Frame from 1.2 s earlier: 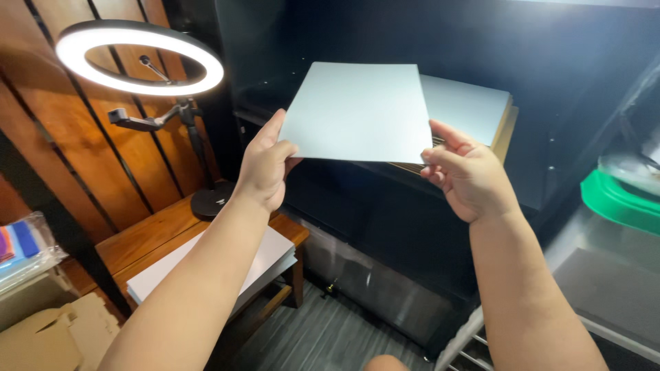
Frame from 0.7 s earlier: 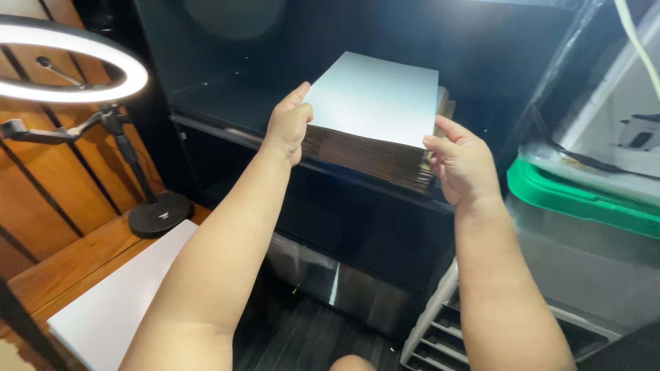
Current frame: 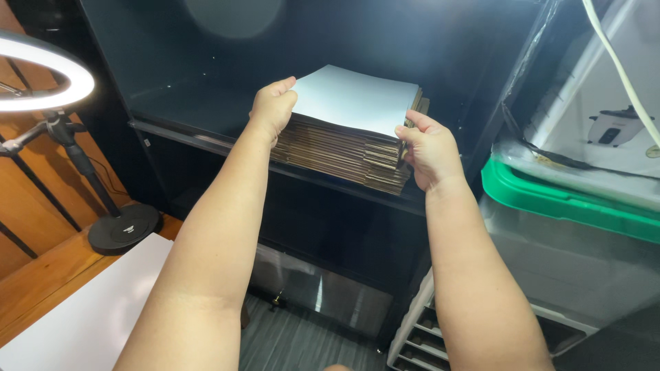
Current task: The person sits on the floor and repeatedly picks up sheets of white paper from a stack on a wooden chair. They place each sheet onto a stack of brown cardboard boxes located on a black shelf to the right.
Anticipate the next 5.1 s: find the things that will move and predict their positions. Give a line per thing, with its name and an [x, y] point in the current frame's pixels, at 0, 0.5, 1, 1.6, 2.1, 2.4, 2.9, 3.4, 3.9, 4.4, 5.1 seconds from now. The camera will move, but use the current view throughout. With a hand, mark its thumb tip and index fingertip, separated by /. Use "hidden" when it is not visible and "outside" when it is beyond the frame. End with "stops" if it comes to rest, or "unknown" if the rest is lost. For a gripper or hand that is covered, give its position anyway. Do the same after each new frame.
left hand: [293, 101]/[293, 80] [293, 105]/[293, 89] [296, 104]/[293, 94] [294, 108]/[296, 97] [285, 116]/[281, 96] [282, 111]/[285, 99] [284, 107]/[285, 100] [285, 110]/[285, 102] [279, 116]/[284, 105] [193, 259]/[190, 242] outside
right hand: [391, 128]/[404, 111] [383, 134]/[403, 116] [382, 139]/[404, 118] [382, 139]/[397, 120] [381, 138]/[396, 128] [381, 137]/[395, 130] [383, 138]/[396, 131] [383, 139]/[395, 134] [385, 139]/[397, 135] [383, 165]/[388, 168] [168, 315]/[168, 305]

